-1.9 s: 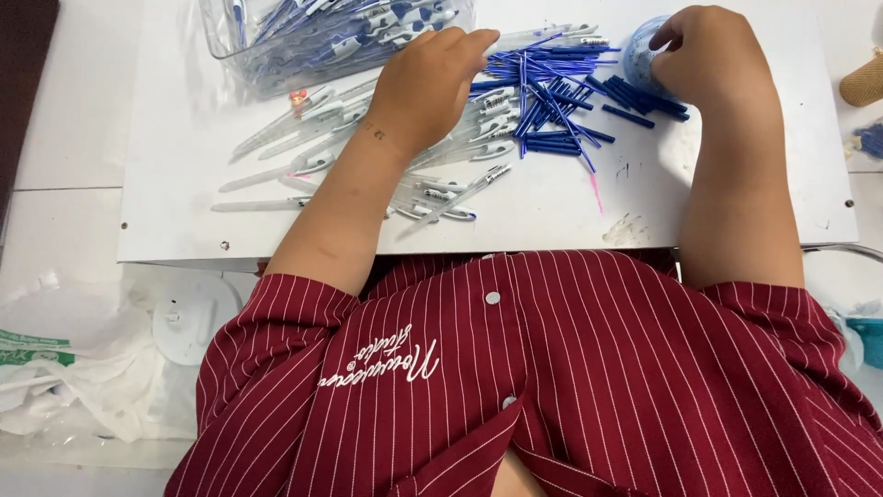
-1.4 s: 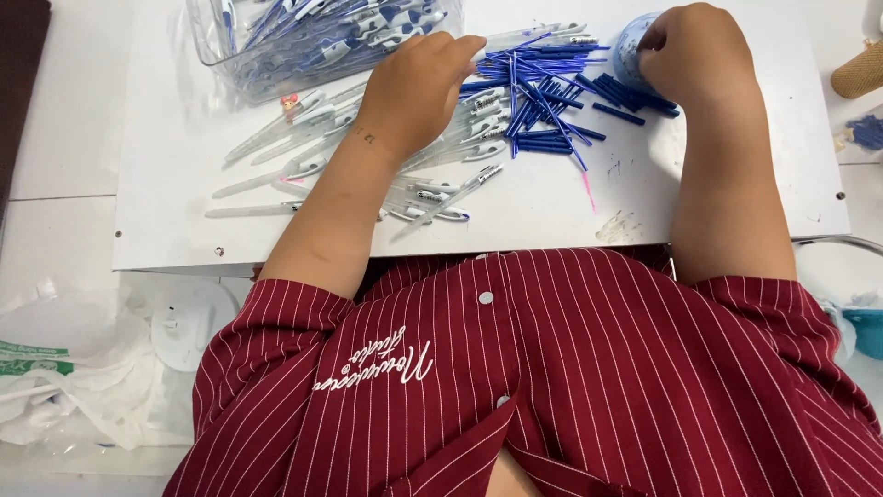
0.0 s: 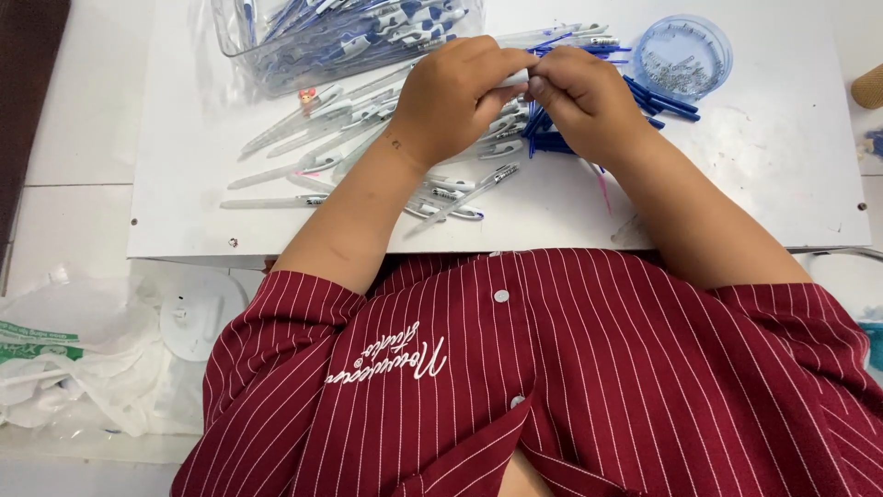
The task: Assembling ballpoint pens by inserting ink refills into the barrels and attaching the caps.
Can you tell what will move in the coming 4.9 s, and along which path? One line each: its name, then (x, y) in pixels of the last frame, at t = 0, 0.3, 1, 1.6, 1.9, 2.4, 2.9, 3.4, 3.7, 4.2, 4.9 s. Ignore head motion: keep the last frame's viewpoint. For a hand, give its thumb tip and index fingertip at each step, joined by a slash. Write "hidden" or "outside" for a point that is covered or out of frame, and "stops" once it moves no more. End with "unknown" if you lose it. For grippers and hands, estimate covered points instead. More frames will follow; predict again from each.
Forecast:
clear pen barrel with white grip: (499, 83) (495, 79) (486, 71) (475, 60) (484, 62) (498, 74) (504, 66) (497, 59) (492, 55) (485, 48) (496, 91)
thin blue ink refill: (582, 139) (582, 139) (582, 139) (582, 139) (582, 139) (582, 139) (582, 139) (582, 139) (582, 139) (566, 102) (538, 79)
left hand: (514, 83)/(534, 66) (515, 76)/(515, 72) (517, 67)/(488, 89) (497, 41)/(493, 48) (515, 56)/(507, 65) (529, 77)/(537, 50) (513, 76)/(533, 20) (487, 58)/(525, 18) (460, 23)/outside (492, 58)/(504, 19) (504, 90)/(536, 67)
right hand: (534, 80)/(527, 92) (535, 77)/(526, 79) (536, 85)/(535, 77) (685, 45)/(679, 36) (549, 66)/(551, 47) (553, 59)/(541, 59) (549, 70)/(526, 40) (563, 61)/(544, 33) (578, 61)/(587, 64) (569, 81)/(571, 80) (550, 82)/(542, 76)

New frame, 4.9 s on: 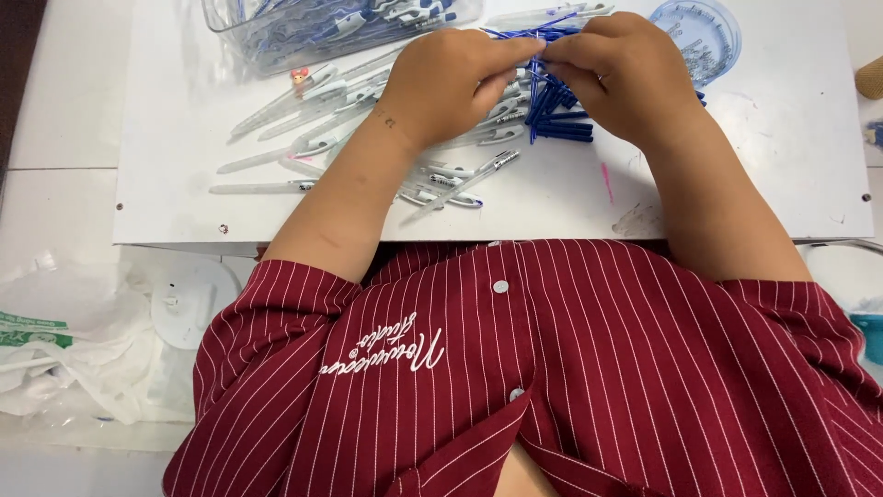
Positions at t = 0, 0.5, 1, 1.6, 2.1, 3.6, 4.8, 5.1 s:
clear pen barrel with white grip: (497, 70) (506, 50) (502, 37) (497, 19) (498, 25) (510, 51) (507, 23) (516, 45)
dark blue pen tube: hidden hidden (633, 79) (618, 64) (615, 61) (583, 14) (585, 22) (585, 24)
left hand: (505, 70)/(539, 45) (509, 54)/(529, 31) outside (503, 27)/outside (506, 32)/(512, 4) (518, 55)/(550, 14) (512, 39)/(523, 9) (523, 54)/(537, 32)

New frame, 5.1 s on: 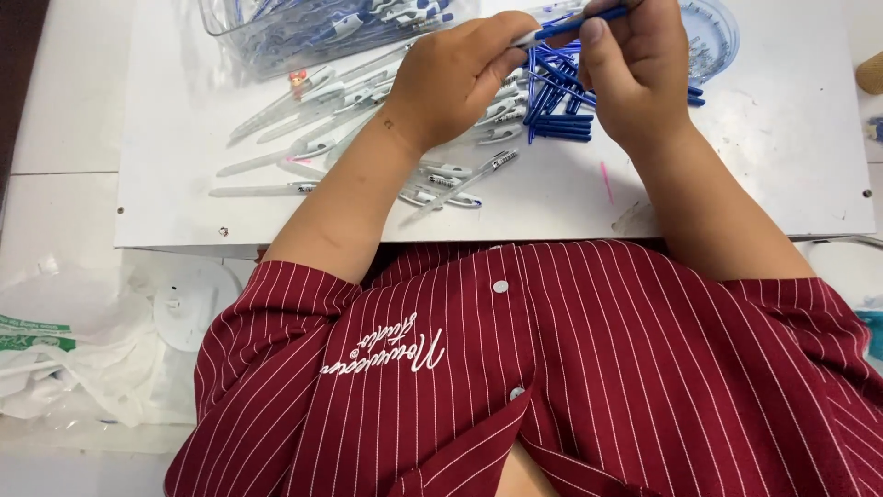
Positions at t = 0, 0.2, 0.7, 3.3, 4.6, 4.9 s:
clear pen barrel with white grip: hidden hidden hidden (479, 91) (502, 42) (498, 45)
left hand: (520, 52)/(534, 30) (521, 51)/(536, 26) (521, 50)/(535, 29) (483, 101)/(489, 96) (499, 42)/(513, 33) (513, 40)/outside
right hand: (592, 22)/(594, 12) (599, 19)/(600, 6) (586, 25)/(586, 20) (701, 7)/(721, 15) outside/(641, 11) (565, 38)/(544, 38)

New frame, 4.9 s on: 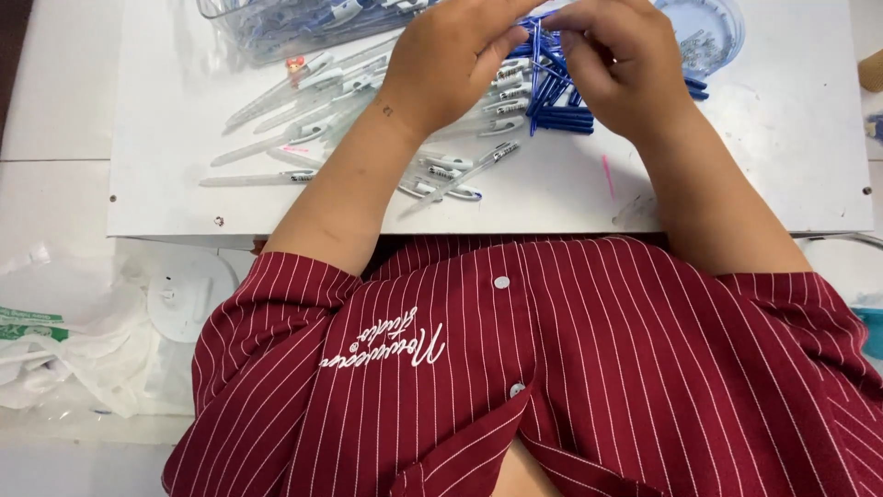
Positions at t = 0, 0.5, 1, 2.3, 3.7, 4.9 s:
clear pen barrel with white grip: (503, 35) (497, 41) (501, 54) (472, 30) (513, 38) (505, 58)
left hand: (519, 29)/outside (527, 37)/(516, 29) (506, 60)/(528, 36) (498, 22)/(493, 22) (519, 36)/(548, 12) (530, 53)/(543, 41)
right hand: (572, 29)/(550, 28) (561, 38)/(544, 31) (548, 51)/(531, 40) (723, 11)/(736, 10) (554, 41)/(558, 52) (542, 42)/(540, 60)

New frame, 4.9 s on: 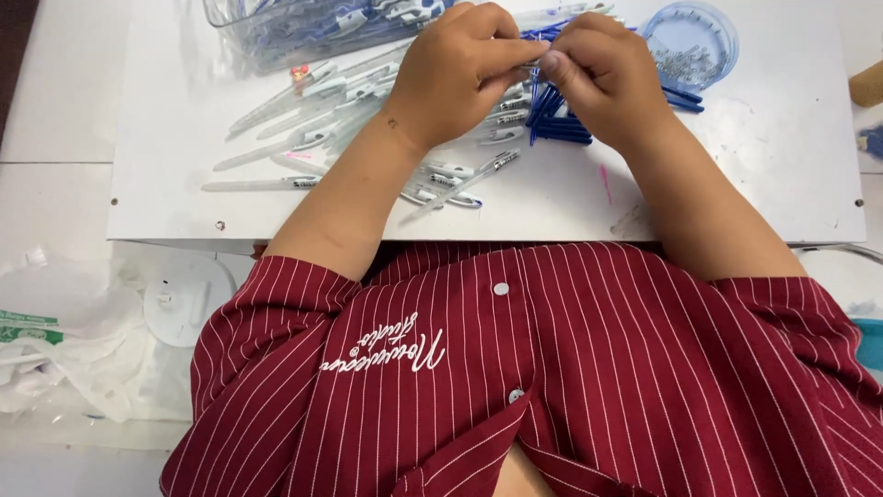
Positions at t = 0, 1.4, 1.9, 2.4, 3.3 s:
clear pen barrel with white grip: (508, 69) (491, 25) (484, 23) (488, 26) (494, 33)
clear pen barrel with black label: (464, 185) (448, 149) (479, 144) stops
thin blue ink refill: hidden hidden hidden (589, 45) (546, 23)
left hand: (532, 64)/(545, 53) (506, 26)/outside (497, 21)/(499, 14) (503, 28)/(510, 10) (506, 33)/(522, 7)
right hand: (544, 54)/(541, 71) (473, 154)/(456, 130) (514, 89)/(506, 56) (594, 38)/(600, 30) (563, 16)/(574, 26)

